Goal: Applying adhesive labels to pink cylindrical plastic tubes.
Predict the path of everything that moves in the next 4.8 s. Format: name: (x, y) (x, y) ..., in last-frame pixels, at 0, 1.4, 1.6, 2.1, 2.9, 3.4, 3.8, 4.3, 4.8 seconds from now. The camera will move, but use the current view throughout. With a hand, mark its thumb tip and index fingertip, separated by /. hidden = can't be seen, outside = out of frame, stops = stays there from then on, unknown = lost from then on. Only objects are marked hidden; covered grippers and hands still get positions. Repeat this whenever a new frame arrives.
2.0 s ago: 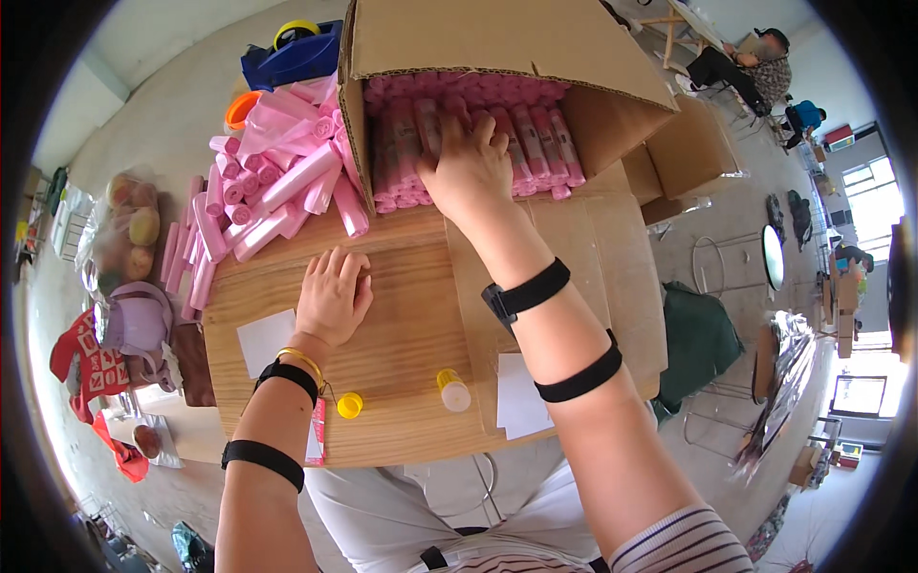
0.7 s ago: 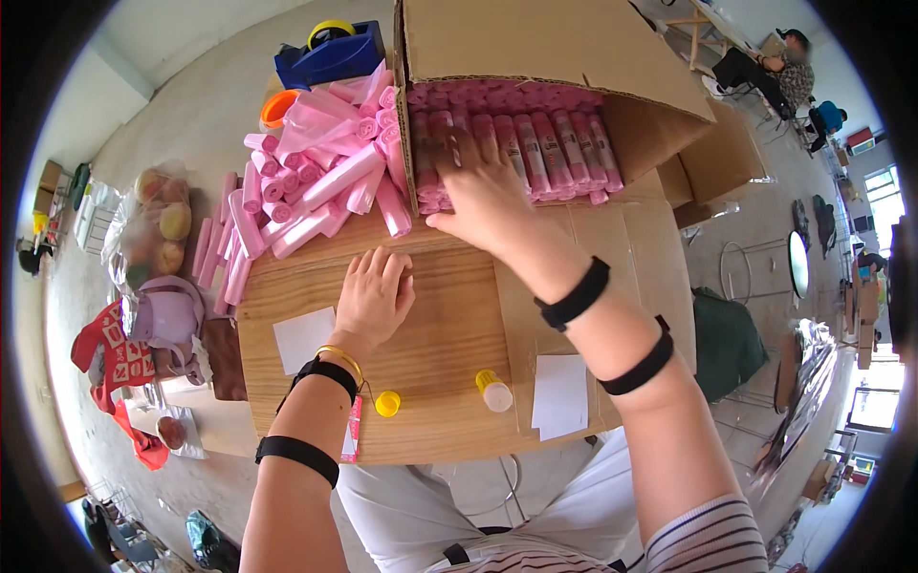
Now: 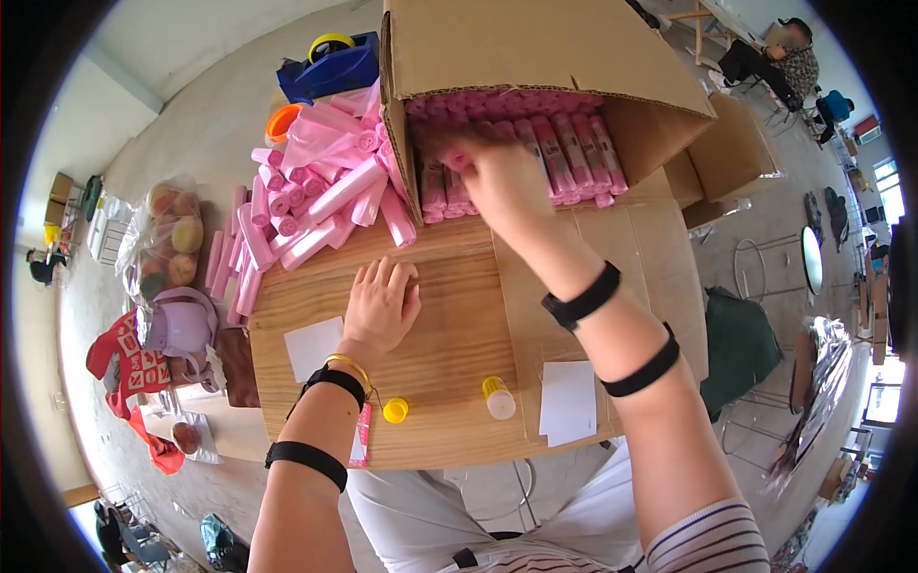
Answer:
labeled pink tube: (607, 150) hidden hidden hidden hidden (605, 134) (597, 134) (599, 131) (590, 133)
right hand: (459, 158)/(450, 136) (413, 55)/(415, 40) (410, 56)/(412, 40) (474, 48)/(472, 35) (508, 59)/(502, 45) (570, 122)/(587, 92) (578, 156)/(598, 143) (585, 149)/(591, 126) (581, 162)/(577, 128)

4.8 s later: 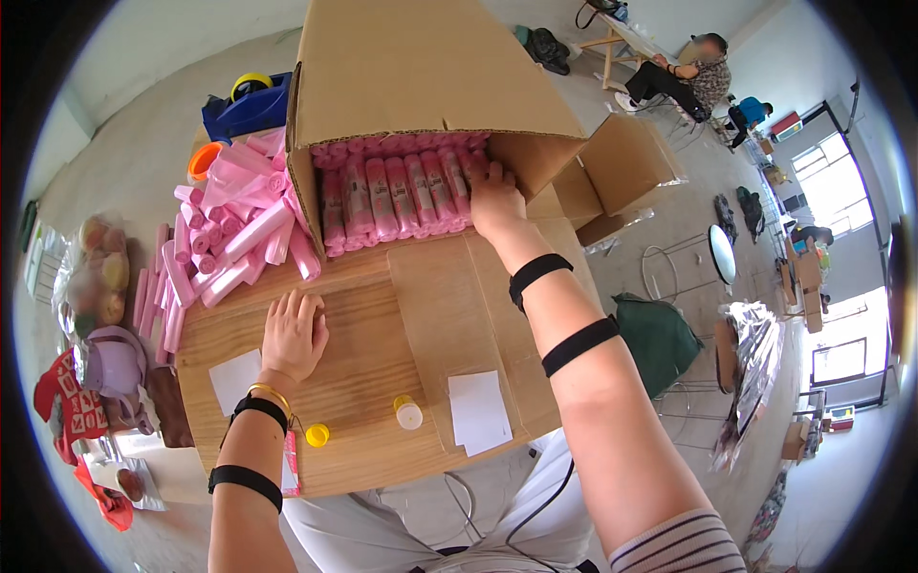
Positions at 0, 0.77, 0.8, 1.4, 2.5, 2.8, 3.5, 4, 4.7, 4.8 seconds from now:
labeled pink tube: (468, 168) (468, 168) (468, 168) (450, 175) hidden hidden hidden hidden hidden hidden
labeled pink tube: hidden hidden hidden (391, 194) (391, 194) (391, 194) (391, 194) (391, 194) (391, 194) (373, 190)
right hand: (475, 190)/(472, 159) (445, 70)/(459, 62) (443, 65)/(457, 57) (439, 198)/(454, 166) (419, 70)/(438, 53) (429, 109)/(452, 92) (414, 209)/(431, 173) (396, 89)/(409, 66) (360, 205)/(388, 170) (353, 208)/(378, 174)

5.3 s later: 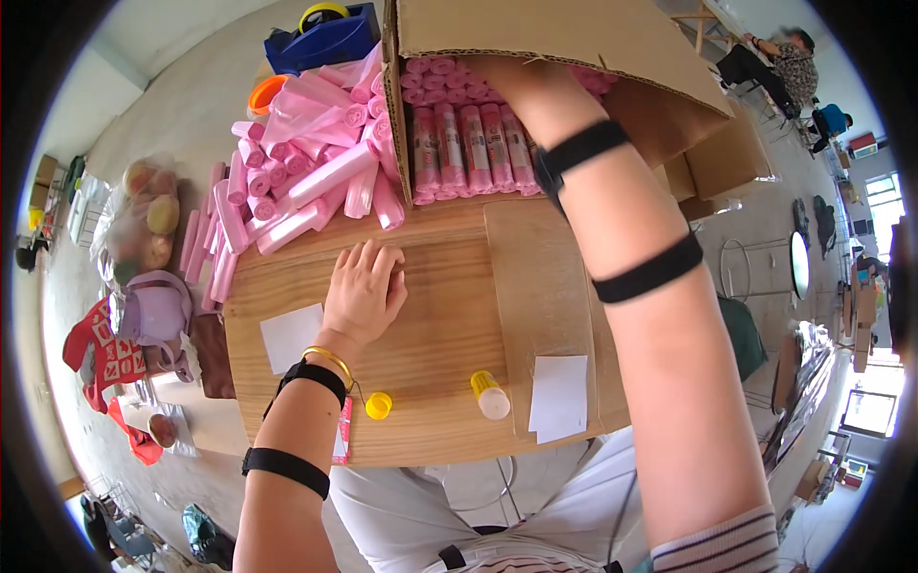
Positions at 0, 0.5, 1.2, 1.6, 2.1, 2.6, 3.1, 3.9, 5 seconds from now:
labeled pink tube: (449, 145) (449, 145) (445, 137) (448, 117) hidden hidden hidden hidden hidden
labeled pink tube: hidden hidden hidden hidden hidden (460, 153) (465, 136) (451, 134) hidden
right hand: (432, 23)/outside (451, 57)/(468, 27) (438, 148)/(446, 123) (437, 143)/(466, 108) (402, 10)/outside (430, 56)/(438, 35) (462, 151)/(468, 126) (438, 157)/(438, 120) (537, 25)/(550, 17)

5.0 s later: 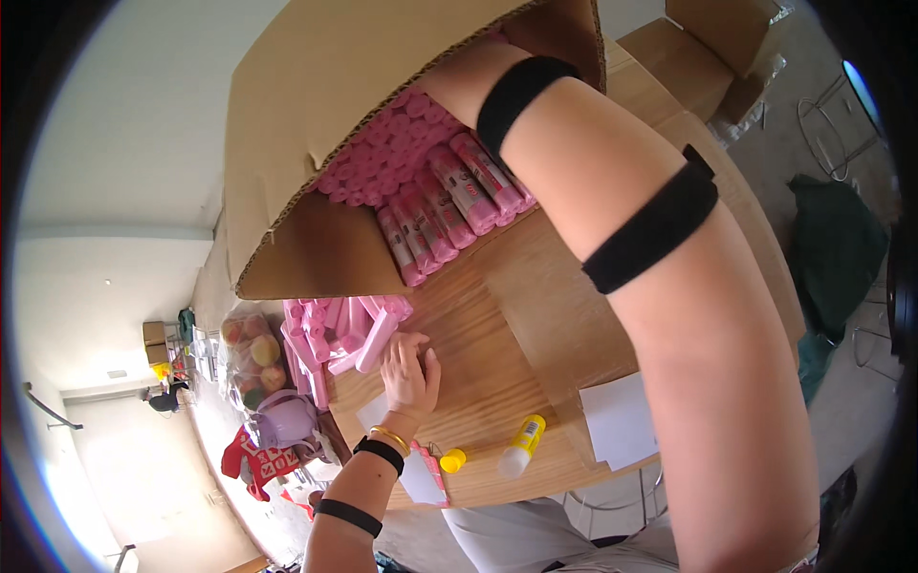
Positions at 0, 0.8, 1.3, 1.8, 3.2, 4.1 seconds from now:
labeled pink tube: (462, 186) (455, 175) (467, 166) hidden hidden hidden
right hand: (396, 53)/(401, 34) (468, 188)/(463, 158) (464, 203)/(457, 175) (344, 61)/(347, 48) (512, 194)/(522, 168) (344, 84)/(342, 67)

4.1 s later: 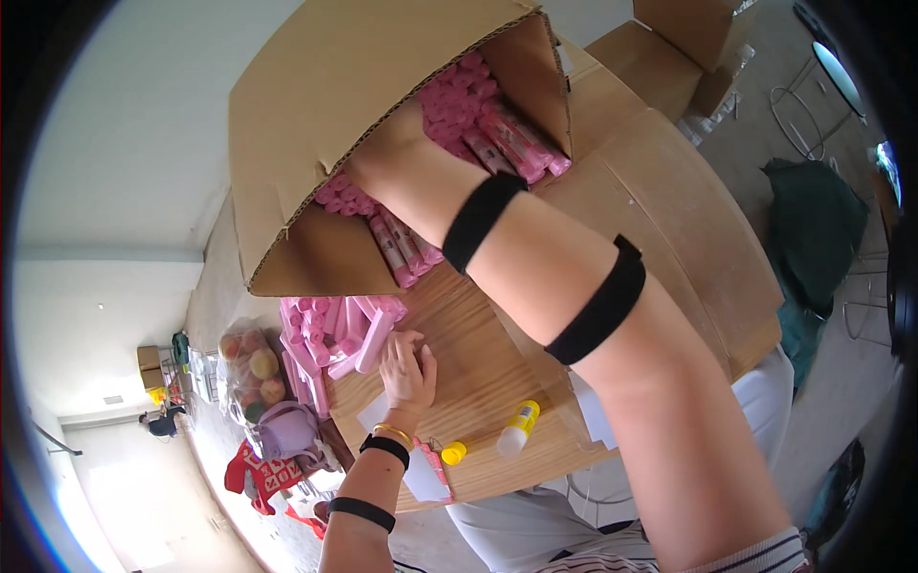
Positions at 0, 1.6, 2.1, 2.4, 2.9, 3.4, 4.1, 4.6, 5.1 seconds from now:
labeled pink tube: (519, 138) (491, 135) (329, 192) hidden hidden hidden hidden hidden hidden
bunch of labeled pink tubes: hidden hidden (515, 156) (515, 156) (515, 156) (515, 156) (480, 157) hidden hidden
right hand: (332, 105)/(329, 90) (504, 150)/(512, 126) (345, 213)/(342, 186) (292, 190)/(284, 170) (281, 191)/(278, 172) (313, 204)/(308, 180) (479, 177)/(481, 147) (310, 219)/(298, 187) (291, 194)/(286, 169)

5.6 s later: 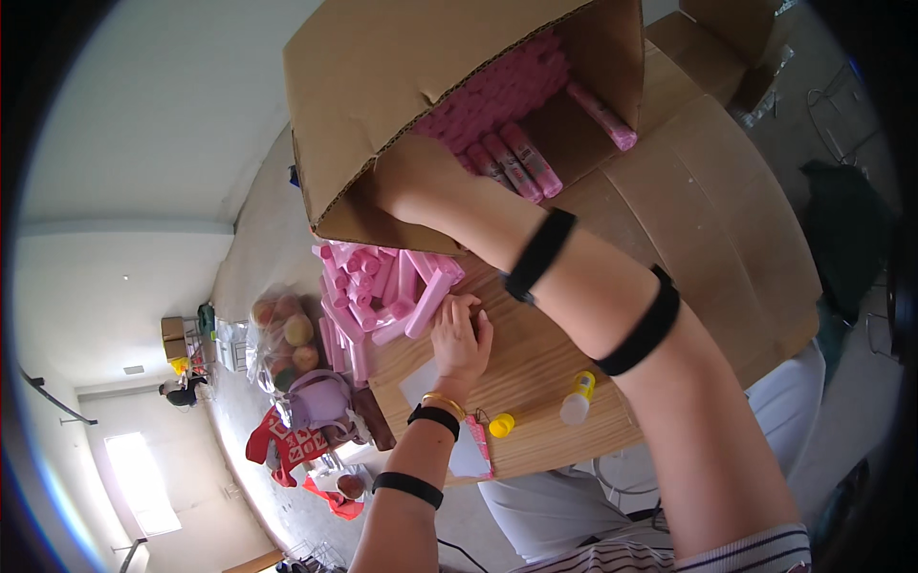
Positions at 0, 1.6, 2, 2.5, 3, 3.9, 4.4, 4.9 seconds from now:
plain pink tube: (427, 304) (454, 311) (463, 318) stops
left hand: (480, 314)/(475, 302) (479, 340)/(474, 329) (451, 460)/(451, 460) (480, 487)/(501, 491) outside/(554, 568) (542, 319)/(482, 231) (396, 89)/(343, 89) (462, 260)/(428, 220)
right hand: (371, 165)/(371, 159) (692, 300)/(684, 288) (715, 375)/(709, 362) (709, 411)/(708, 403) (731, 434)/(725, 442) (800, 283)/(771, 322) (817, 290)/(794, 305) (804, 281)/(786, 292)

